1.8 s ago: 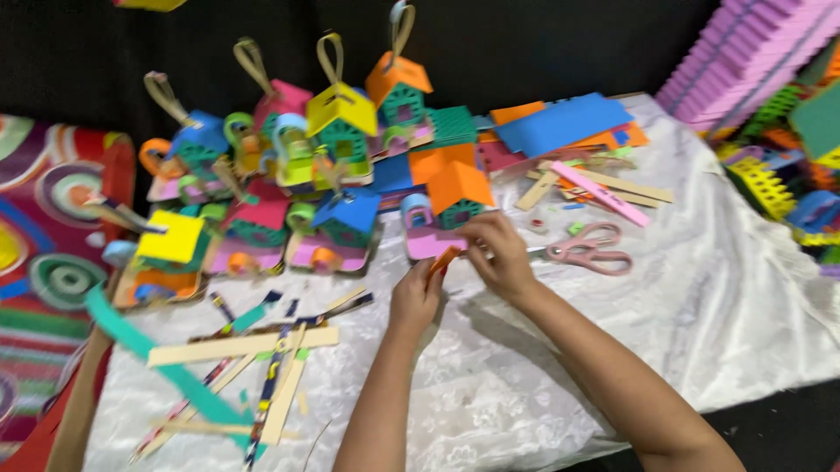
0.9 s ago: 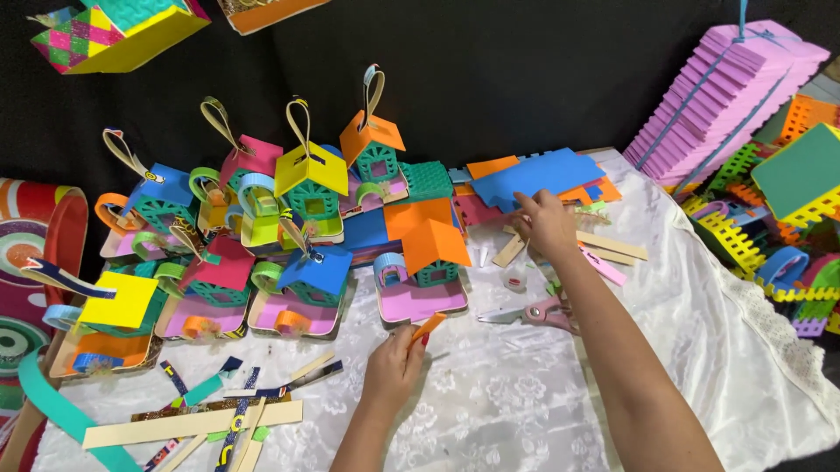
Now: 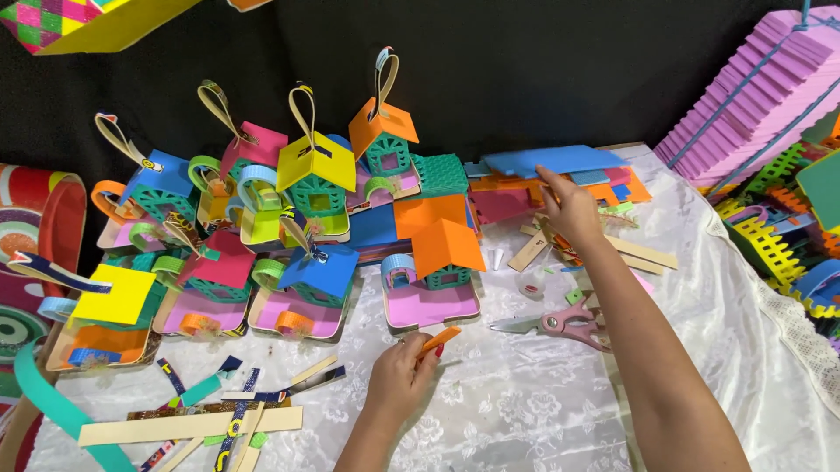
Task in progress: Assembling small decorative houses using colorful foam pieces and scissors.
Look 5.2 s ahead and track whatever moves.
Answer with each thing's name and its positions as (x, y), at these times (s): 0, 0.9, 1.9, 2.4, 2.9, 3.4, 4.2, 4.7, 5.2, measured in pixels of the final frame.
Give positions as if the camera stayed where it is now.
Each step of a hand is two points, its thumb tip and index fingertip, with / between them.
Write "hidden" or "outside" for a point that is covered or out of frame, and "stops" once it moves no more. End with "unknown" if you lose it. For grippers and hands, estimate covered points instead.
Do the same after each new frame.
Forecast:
blue rectangular foam sheet: (554, 160) (544, 150) (536, 143) (547, 178) (547, 178) (598, 198) (539, 199) (527, 195) (513, 195)
light blue toothed foam piece: (588, 176) (588, 176) (506, 167) (560, 158) (529, 112) (553, 163) (553, 163) (551, 162) (514, 179)
right hand: (543, 189)/(539, 166) (523, 205)/(513, 183) (551, 178)/(532, 150) (474, 183)/(470, 182) (550, 126)/(538, 124) (527, 213)/(506, 195) (562, 186)/(550, 169) (555, 181)/(537, 169) (519, 219)/(524, 193)

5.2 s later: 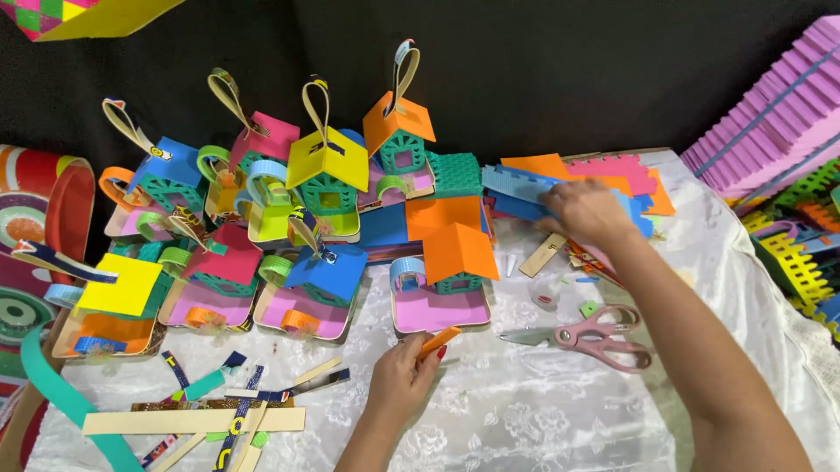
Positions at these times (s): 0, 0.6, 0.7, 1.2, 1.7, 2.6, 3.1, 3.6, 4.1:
small orange foam strip: (438, 342) (430, 332) stops
long pink foam sheet with puzzle edge: (513, 198) (513, 198) (513, 198) (513, 198) (513, 198) (513, 198) (513, 198) (530, 183) (519, 197)
blue rectangular foam sheet: (532, 207) (536, 162) (534, 169) (536, 180) (536, 180) (536, 180) (536, 180) (531, 173) (530, 182)
light blue toothed foam piece: (532, 186) (569, 145) (554, 160) (558, 160) (558, 160) (558, 160) (558, 160) (572, 154) (564, 175)
orange notched foam piece: hidden (552, 186) (552, 186) (560, 197) (622, 193) (580, 119) (564, 167) (572, 162) (571, 162)
left hand: (435, 353)/(433, 349) (425, 350)/(427, 329) stops
right hand: (533, 227)/(540, 199) (578, 183)/(553, 153) (554, 209)/(553, 157) (551, 206)/(556, 200) (562, 218)/(553, 189) (616, 131)/(611, 122) (559, 209)/(556, 183) (546, 194)/(546, 185) (539, 207)/(539, 197)

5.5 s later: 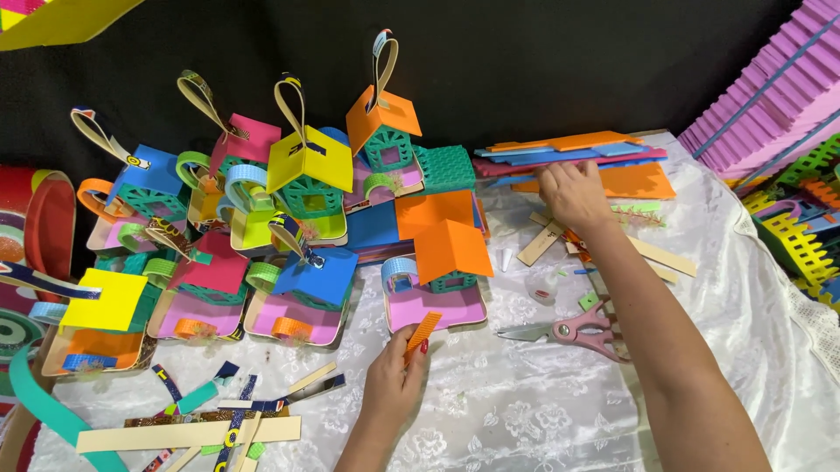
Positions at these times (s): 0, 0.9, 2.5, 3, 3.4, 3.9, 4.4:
small orange foam strip: (421, 332) (423, 330) (357, 333) (431, 344) (465, 366) (479, 408) (477, 412)
long pink foam sheet with puzzle edge: (525, 167) (526, 189) (433, 385) (444, 453) (464, 470) (455, 462) (453, 470)
blue rectangular foam sheet: (545, 157) (546, 186) stops
light blue toothed foam piece: (567, 151) hidden (631, 198) stops
orange notched foam piece: (571, 142) (507, 158) hidden hidden hidden hidden hidden
blue stepped foam sheet: (617, 164) (573, 125) (585, 171) stops
left hand: (420, 350)/(422, 330) (421, 349)/(421, 328) (359, 341)/(359, 308) (423, 364)/(429, 349) (441, 405)/(427, 340) (420, 379)/(425, 339) (416, 386)/(425, 351)
right hand: (544, 190)/(536, 173) (560, 138)/(574, 175) (472, 327)/(472, 320) (455, 384)/(450, 336) (480, 348)/(468, 336) (481, 376)/(466, 338) (471, 380)/(462, 352)

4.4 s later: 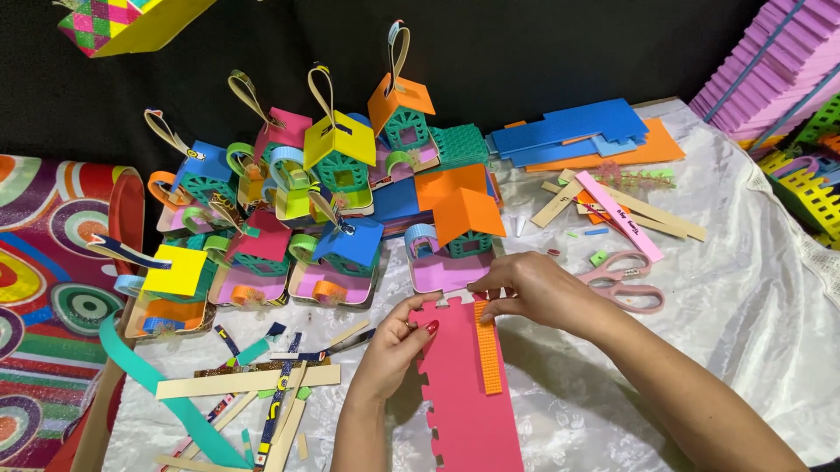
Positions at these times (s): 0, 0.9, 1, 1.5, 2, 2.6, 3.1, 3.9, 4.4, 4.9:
small orange foam strip: (488, 346) (480, 243) (468, 257) (453, 275) (457, 277) (451, 277) (446, 277) (453, 274) (460, 265) (453, 348)
long pink foam sheet with puzzle edge: (467, 391) (409, 238) (404, 244) (372, 283) (372, 280) (372, 279) (373, 282) (368, 289) (375, 285) (370, 273)
left hand: (433, 324)/(441, 297) (479, 362)/(477, 313) (456, 312)/(443, 269) (422, 293)/(416, 280) (414, 290)/(413, 276) (402, 288)/(406, 271) (397, 293)/(408, 270) (406, 302)/(416, 279) (426, 296)/(398, 274) (406, 292)/(403, 285)
right hand: (481, 318)/(474, 297) (518, 227)/(523, 210) (504, 244)/(512, 226) (482, 277)/(475, 248) (487, 277)/(478, 247) (488, 273)/(481, 248) (479, 270)/(479, 244) (493, 258)/(486, 237) (499, 251)/(493, 230) (521, 283)/(520, 274)

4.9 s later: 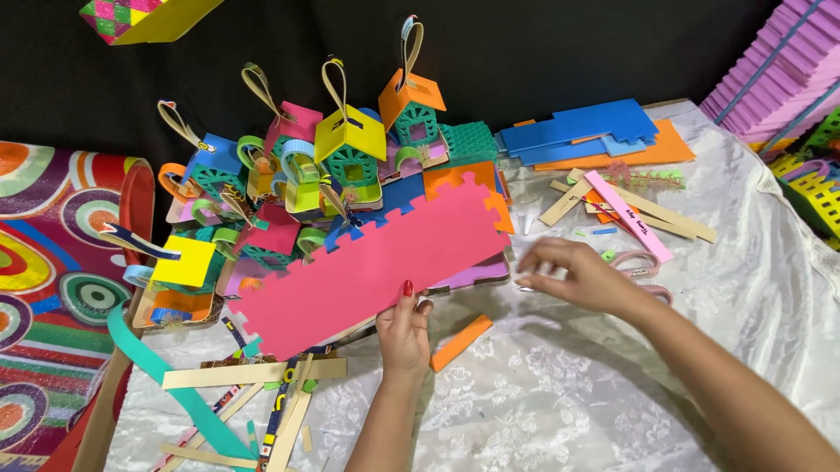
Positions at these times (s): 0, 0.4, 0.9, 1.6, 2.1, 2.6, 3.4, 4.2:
pink-handled scissors: (627, 273) (600, 287) (594, 312) (470, 380) (432, 363) (436, 360) (428, 362) (437, 356)
long pink foam sheet with puzzle edge: (374, 269) (367, 278) (381, 267) (347, 269) (370, 267) (369, 270) (375, 268) (375, 268)
left hand: (410, 289)/(407, 281) (411, 292)/(407, 278) (416, 290)/(404, 275) (379, 285)/(362, 275) (403, 287)/(381, 275) (403, 284)/(382, 269) (408, 291)/(387, 272) (409, 292)/(390, 274)
right hand: (525, 281)/(525, 272) (638, 298)/(629, 279) (633, 319)/(623, 311) (498, 393)/(493, 362) (472, 386)/(476, 339) (469, 383)/(473, 347) (473, 386)/(474, 352) (468, 380)/(481, 353)

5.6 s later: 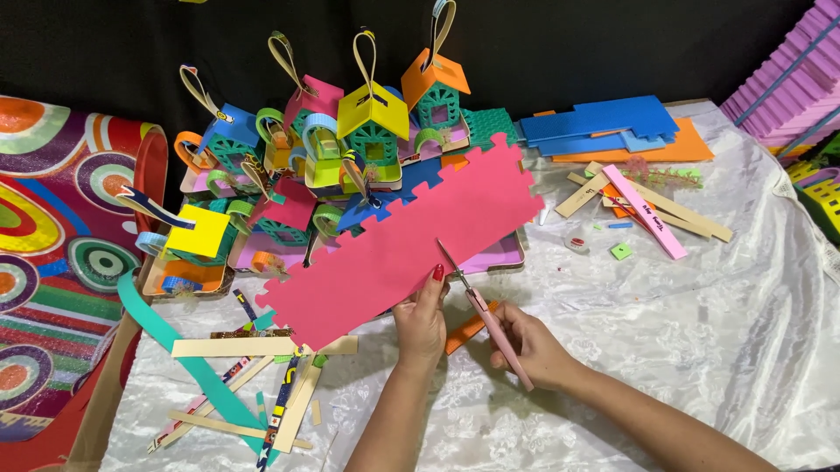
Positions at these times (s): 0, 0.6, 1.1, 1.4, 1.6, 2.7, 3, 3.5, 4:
small orange foam strip: (465, 333) (465, 333) (465, 333) (465, 333) (465, 333) (465, 333) (465, 333) (487, 315) (478, 308)
pink-handled scissors: (488, 319) (490, 318) (495, 317) (497, 313) (499, 309) (525, 310) (582, 328) stops
long pink foam sheet with puzzle edge: (404, 245) (416, 249) (424, 253) (423, 256) (427, 262) (337, 311) (367, 308) (607, 86) (630, 120)
left hand: (439, 273)/(420, 254) (433, 270)/(410, 247) (447, 279)/(431, 258) (451, 281)/(441, 263) (457, 285)/(447, 271) (407, 286)/(386, 269) (445, 299)/(427, 280) (498, 322)/(485, 302) (476, 317)/(467, 310)
right hand: (483, 359)/(496, 338) (485, 356)/(493, 335) (488, 352)/(497, 333) (490, 348)/(499, 330) (492, 344)/(501, 330) (525, 350)/(536, 319) (618, 337)/(608, 314) (652, 170)/(663, 158) (640, 152)/(643, 145)

